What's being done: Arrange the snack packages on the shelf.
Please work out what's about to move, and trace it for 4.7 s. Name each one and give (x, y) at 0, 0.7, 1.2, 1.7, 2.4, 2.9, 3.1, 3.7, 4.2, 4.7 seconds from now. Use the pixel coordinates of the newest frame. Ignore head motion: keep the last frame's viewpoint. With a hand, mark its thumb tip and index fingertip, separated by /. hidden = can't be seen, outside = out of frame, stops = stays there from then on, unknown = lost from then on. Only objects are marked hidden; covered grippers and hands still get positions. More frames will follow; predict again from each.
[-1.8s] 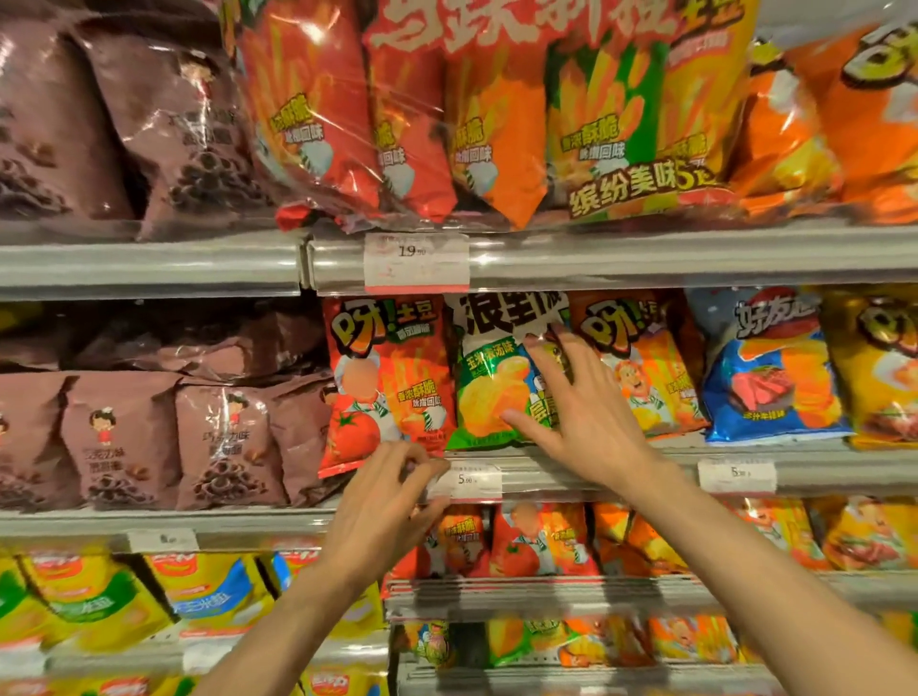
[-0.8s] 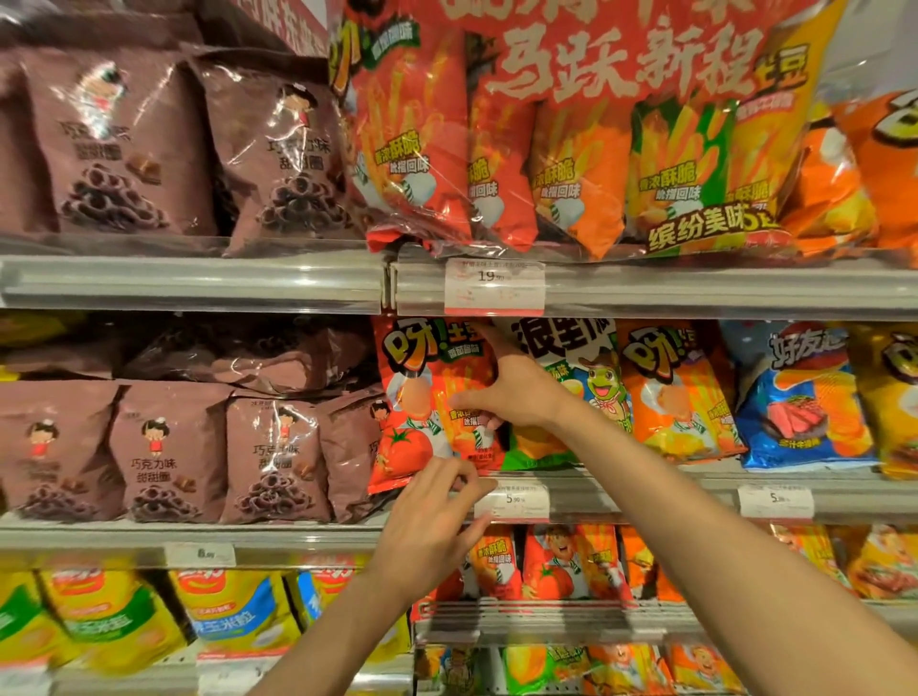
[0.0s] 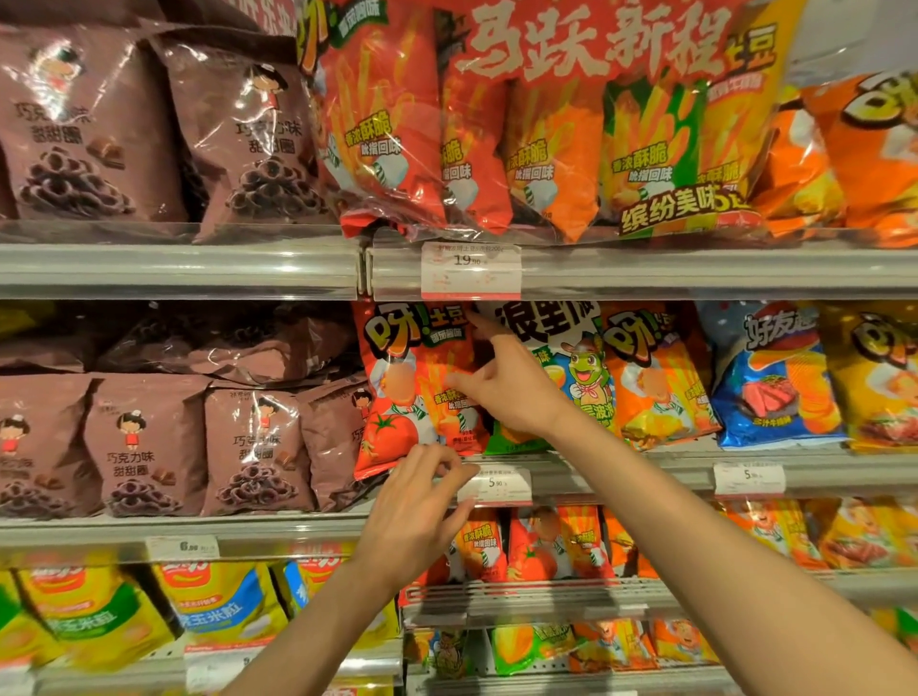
left hand: (473, 505)/(473, 473) (494, 498)/(483, 472) (490, 499)/(480, 471) (489, 504)/(480, 473) (509, 591)/(488, 543) (724, 548)/(685, 509) (751, 518)/(717, 481) (730, 500)/(719, 461) (732, 495)/(724, 460) (737, 493)/(722, 461)
right hand: (446, 374)/(469, 320) (548, 397)/(587, 323) (538, 402)/(581, 332) (551, 411)/(597, 350) (663, 611)/(680, 561) (843, 536)/(832, 505) (854, 521)/(848, 489) (785, 497)/(781, 467) (790, 424)/(781, 404) (662, 360)/(664, 316)

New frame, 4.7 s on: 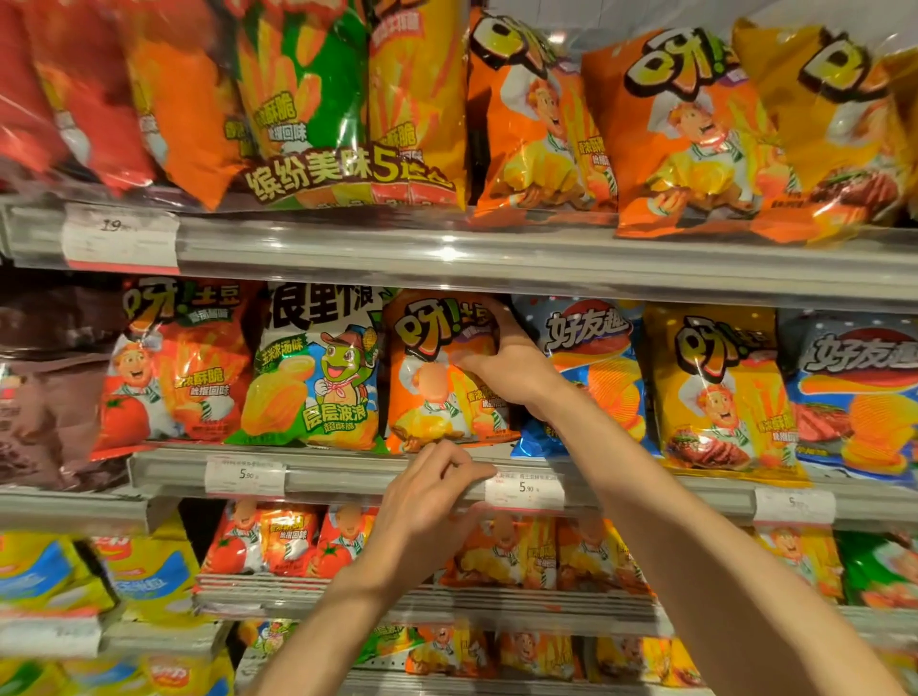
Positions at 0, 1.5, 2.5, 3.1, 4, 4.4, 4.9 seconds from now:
left hand: (492, 506)/(490, 469) (494, 508)/(496, 475) (528, 512)/(516, 472) (521, 512)/(517, 472) (491, 606)/(478, 540) (654, 621)/(607, 561) (801, 557)/(763, 513)
right hand: (450, 354)/(479, 307) (575, 360)/(584, 332) (572, 385)/(636, 315) (561, 399)/(628, 331) (644, 650)/(672, 587) (832, 648)/(819, 594) outside

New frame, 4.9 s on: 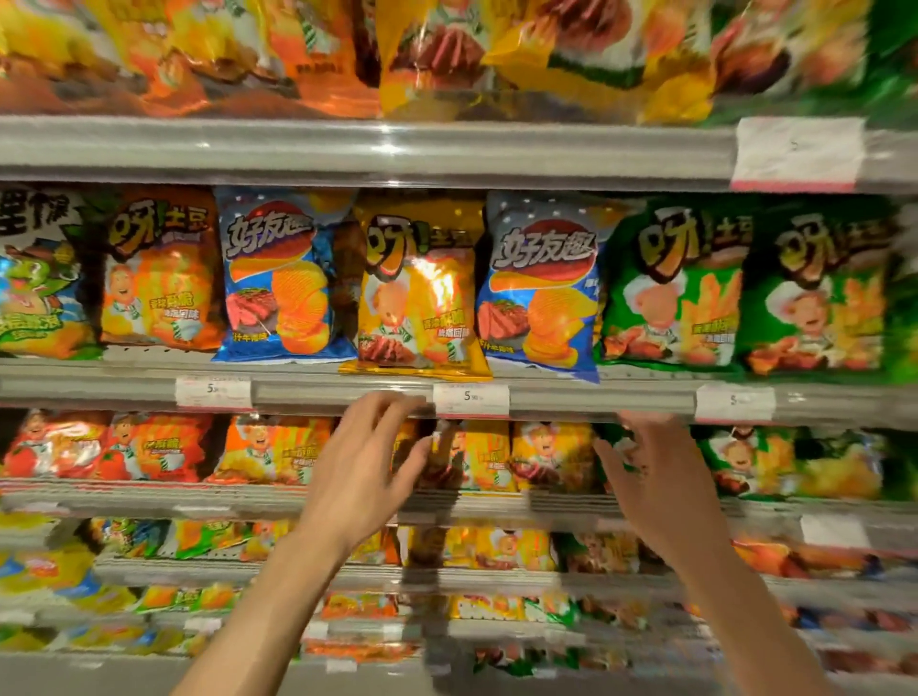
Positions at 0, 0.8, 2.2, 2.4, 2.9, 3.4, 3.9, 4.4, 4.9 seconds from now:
left hand: (426, 439)/(416, 403) (440, 411)/(438, 381) (439, 412)/(437, 381) (436, 414)/(434, 387) (452, 413)/(444, 387) stops
right hand: (596, 446)/(613, 417) (493, 381)/(497, 362) (407, 295)/(459, 215) (447, 316)/(472, 245) (560, 319)/(600, 253) (554, 319)/(589, 215) (552, 327)/(580, 235) (535, 346)/(571, 253) (532, 359)/(586, 285)

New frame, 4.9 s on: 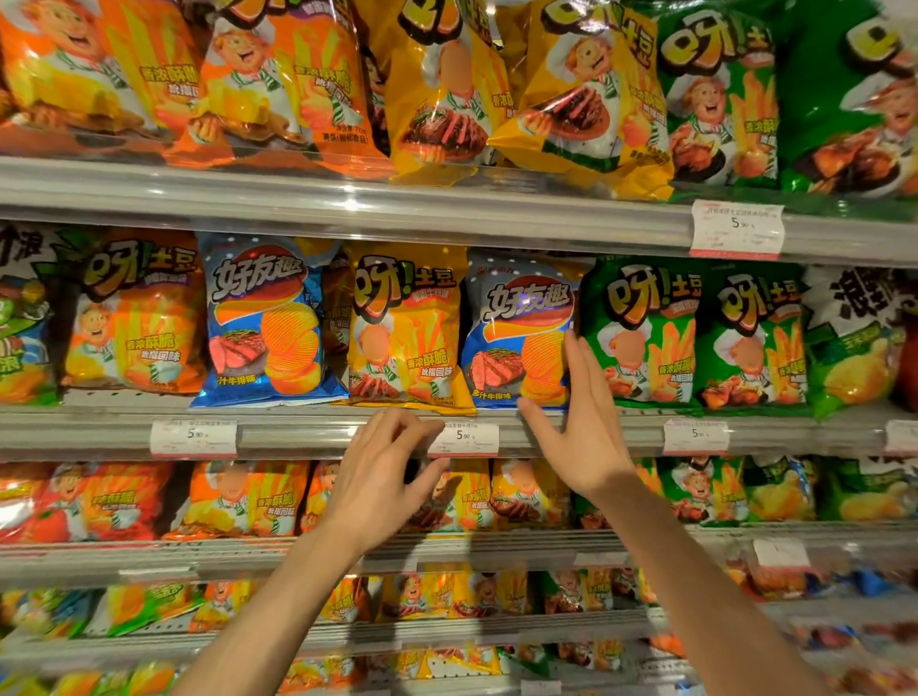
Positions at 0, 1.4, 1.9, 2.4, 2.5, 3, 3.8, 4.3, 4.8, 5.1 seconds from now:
left hand: (446, 459)/(438, 428) (709, 486)/(681, 454) (679, 448)/(664, 425) (680, 449)/(665, 424) (679, 449)/(664, 423) (684, 449)/(666, 422) (684, 448)/(666, 422) (703, 448)/(688, 416) stops
right hand: (522, 399)/(569, 331) (836, 516)/(821, 499) (745, 441)/(742, 425) (725, 443)/(728, 424) (723, 442)/(727, 425) (706, 349)/(720, 285) (672, 346)/(700, 269) (806, 357)/(823, 312) (769, 355)/(790, 286) (766, 356)/(794, 286)

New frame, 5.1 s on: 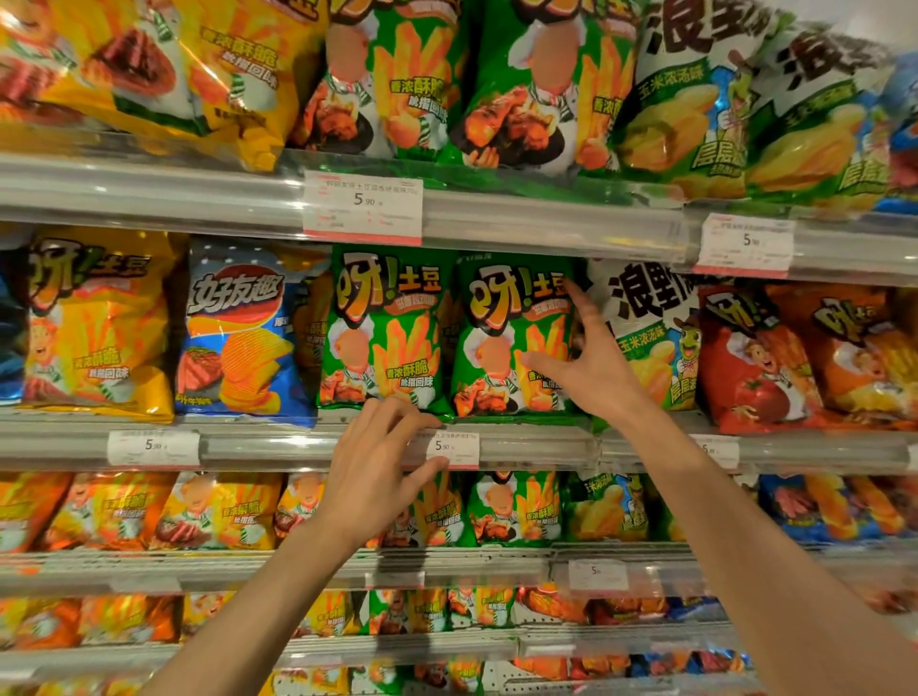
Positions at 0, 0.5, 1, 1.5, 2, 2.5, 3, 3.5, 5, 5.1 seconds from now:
red tomato potato-stick bag: (755, 359) (755, 359) (755, 359) (755, 359) (755, 359) (755, 359) (755, 359) (755, 359) (776, 346) (770, 346)
left hand: (444, 463)/(431, 424) (433, 474)/(430, 437) (405, 556)/(400, 503) (595, 565)/(566, 528) (697, 484)/(688, 452) (688, 463)/(673, 431) (691, 463)/(676, 434) (695, 462)/(679, 434) (689, 468)/(677, 434) (689, 467)/(678, 434)
right hand: (523, 360)/(564, 281) (514, 425)/(576, 360) (544, 581)/(583, 531) (744, 579)/(744, 541) (805, 504)/(800, 476) (727, 465)/(731, 441) (777, 367)/(775, 347) (654, 376)/(659, 298) (788, 351)/(791, 325) (777, 360)/(783, 334)

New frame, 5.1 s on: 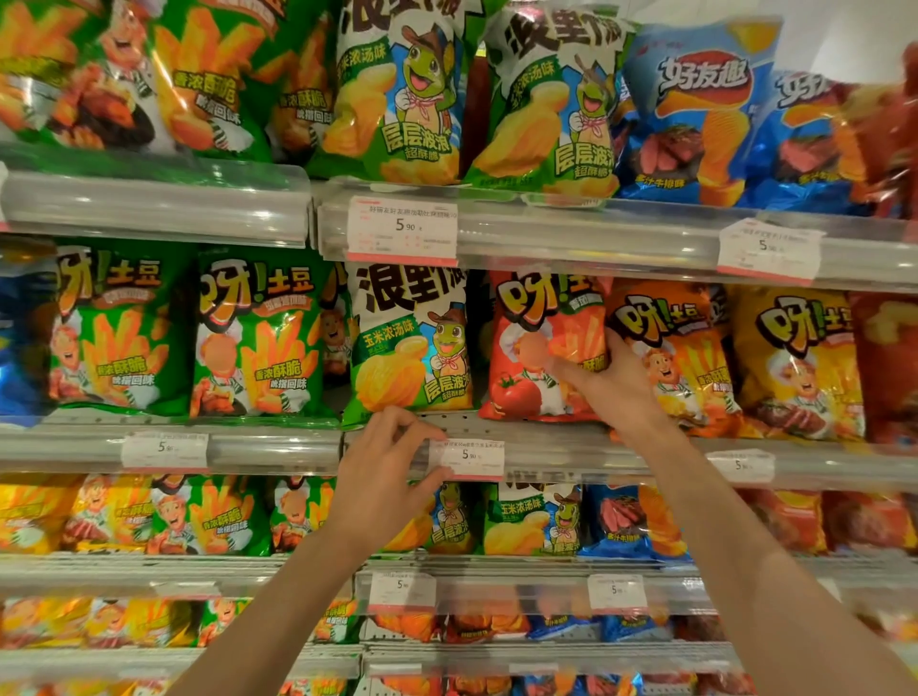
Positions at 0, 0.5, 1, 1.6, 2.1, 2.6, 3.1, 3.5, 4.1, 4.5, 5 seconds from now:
left hand: (446, 474)/(438, 438) (447, 474)/(439, 437) (446, 474)/(437, 437) (437, 479)/(432, 445) (502, 572)/(481, 521) (709, 568)/(675, 519) (723, 485)/(708, 456) (729, 477)/(704, 449) (724, 478)/(703, 448) stops
right hand: (543, 359)/(570, 332) (570, 323)/(576, 319) (564, 332)/(572, 330) (517, 503)/(546, 449) (637, 572)/(651, 530) (844, 570)/(830, 542) (801, 490)/(801, 471) (773, 480)/(769, 454) (696, 371)/(701, 307) (696, 376)/(722, 301) (725, 372)/(727, 317)

